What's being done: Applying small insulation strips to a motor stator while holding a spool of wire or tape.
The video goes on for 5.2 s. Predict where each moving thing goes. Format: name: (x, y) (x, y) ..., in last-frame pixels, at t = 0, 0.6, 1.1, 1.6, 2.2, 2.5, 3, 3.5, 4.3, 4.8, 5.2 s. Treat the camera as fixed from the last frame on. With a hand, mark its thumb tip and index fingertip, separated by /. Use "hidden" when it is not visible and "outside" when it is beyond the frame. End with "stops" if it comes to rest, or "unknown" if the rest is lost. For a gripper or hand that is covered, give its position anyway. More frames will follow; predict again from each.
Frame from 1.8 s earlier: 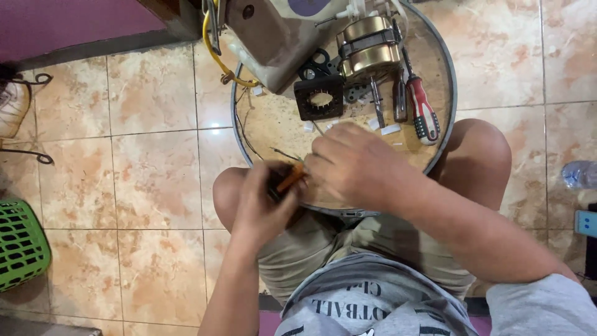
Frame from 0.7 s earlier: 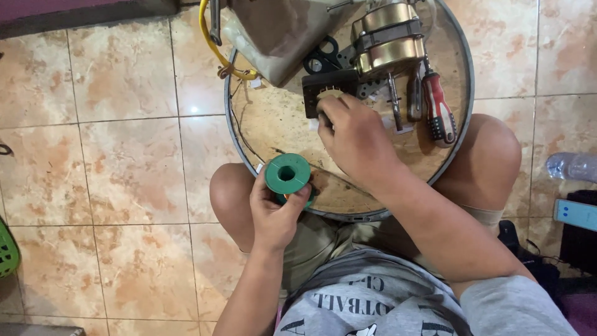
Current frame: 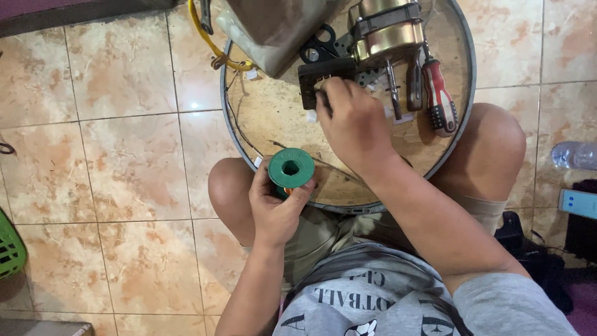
green spool of copper wire: (291, 172) (290, 171) (269, 185) (306, 212) (305, 195) (299, 195) (280, 197) (296, 204) (293, 201) (296, 209) (297, 208)
left hand: (307, 177)/(293, 170) (310, 177)/(294, 170) (297, 193)/(268, 179) (325, 228)/(297, 206) (324, 206)/(296, 195) (321, 204)/(292, 193) (299, 213)/(271, 194) (317, 216)/(288, 204) (313, 215)/(283, 203) (318, 221)/(290, 211) (319, 218)/(291, 209)
right hand: (321, 98)/(326, 92) (319, 92)/(325, 98) (337, 117)/(339, 110) (310, 116)/(315, 105) (323, 94)/(327, 99) (325, 92)/(331, 101) (371, 116)/(372, 100) (320, 100)/(332, 99) (357, 134)/(362, 129) (312, 105)/(318, 102) (322, 93)/(327, 95)

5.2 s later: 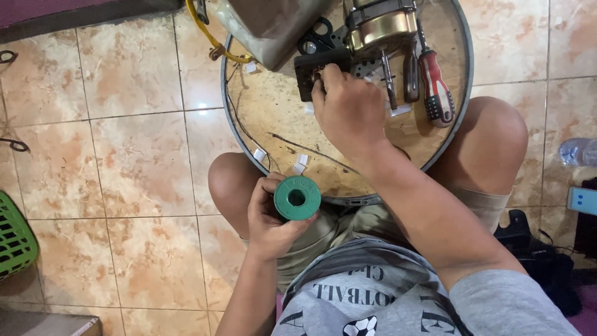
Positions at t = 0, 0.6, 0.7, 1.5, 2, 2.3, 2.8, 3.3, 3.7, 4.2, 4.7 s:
right hand: (324, 85)/(328, 87) (338, 119)/(350, 122) (361, 119)/(367, 119) (319, 96)/(319, 92) (325, 86)/(331, 92) (318, 80)/(318, 90) (315, 99)/(314, 102) (411, 94)/(422, 81) (320, 97)/(325, 94) (320, 76)/(327, 88) (374, 128)/(381, 121)

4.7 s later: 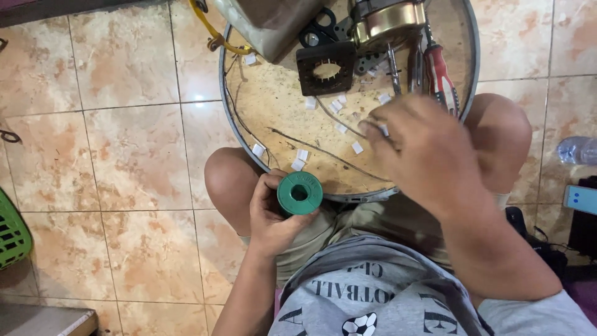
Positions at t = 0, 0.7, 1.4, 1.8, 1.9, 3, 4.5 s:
green spool of copper wire: (299, 193) (300, 198) (299, 196) (306, 193) (307, 192) (304, 195) (267, 184)
left hand: (314, 212)/(286, 190) (320, 208)/(291, 200) (318, 208)/(290, 198) (320, 211)/(294, 191) (321, 210)/(294, 190) (322, 207)/(294, 195) (262, 197)/(251, 172)
right hand: (371, 125)/(378, 117) (317, 88)/(320, 91) (338, 128)/(343, 124) (343, 87)/(351, 74) (305, 85)/(318, 78) (326, 79)/(325, 82) (314, 204)/(307, 203)

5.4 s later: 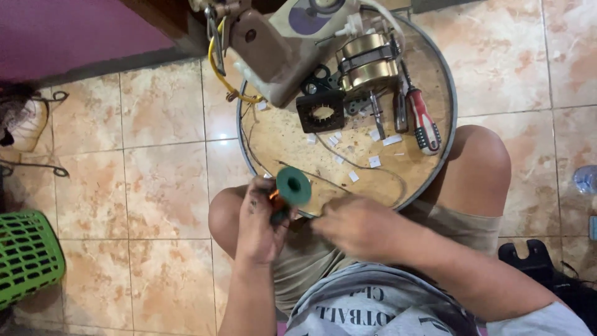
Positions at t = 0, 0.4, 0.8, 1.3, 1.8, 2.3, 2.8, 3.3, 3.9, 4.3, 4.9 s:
green spool of copper wire: (288, 192) (283, 187) (288, 204) (301, 198) (306, 195) (306, 195) (290, 196) (286, 199) (292, 202) (292, 201) (297, 205)
left hand: (255, 191)/(268, 189) (262, 185)/(268, 184) (279, 212)/(281, 194) (311, 211)/(302, 191) (315, 205)/(309, 191) (312, 203)/(310, 189) (278, 198)/(285, 182) (284, 204)/(286, 192) (292, 209)/(295, 196) (291, 209)/(294, 196) (298, 211)/(301, 199)
right hand: (325, 229)/(316, 227) (306, 218)/(305, 211) (329, 176)/(326, 171) (322, 143)/(322, 134) (328, 122)/(323, 118) (327, 133)/(323, 125) (348, 154)/(335, 148) (349, 130)/(344, 120) (329, 124)/(336, 127) (324, 129)/(332, 127) (317, 136)/(324, 132)

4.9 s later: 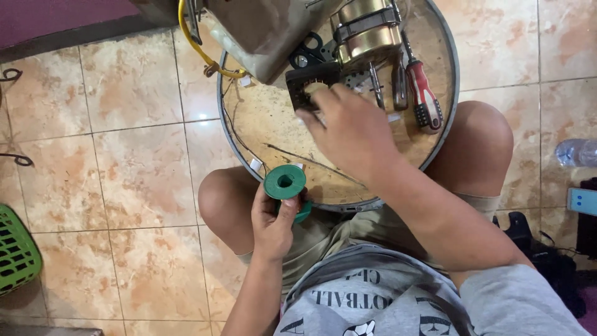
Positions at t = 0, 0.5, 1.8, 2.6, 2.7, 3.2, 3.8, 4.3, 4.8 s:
right hand: (306, 112)/(314, 107) (307, 99)/(318, 104) (343, 111)/(355, 95) (311, 94)/(316, 100) (307, 99)/(311, 97) (329, 101)/(335, 95) (310, 96)/(318, 102) (319, 128)/(323, 126) (327, 96)/(321, 73)

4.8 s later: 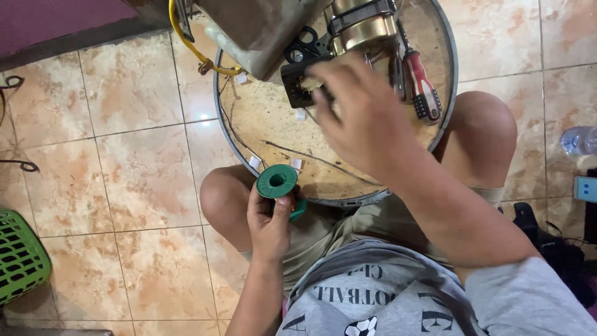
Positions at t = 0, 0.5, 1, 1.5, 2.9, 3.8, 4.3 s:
green spool of copper wire: (280, 189) (278, 192) (276, 190) (281, 190) (276, 193) (264, 186) (283, 197)
left hand: (285, 197)/(279, 178) (280, 199)/(278, 182) (279, 200)/(277, 184) (284, 199)/(281, 180) (278, 200)/(278, 185) (280, 195)/(249, 182) (302, 199)/(288, 180)
right hand: (320, 93)/(313, 70) (310, 94)/(319, 102) (318, 110)/(319, 112) (324, 93)/(327, 77) (302, 104)/(308, 100) (290, 208)/(288, 162) (309, 190)/(307, 188)

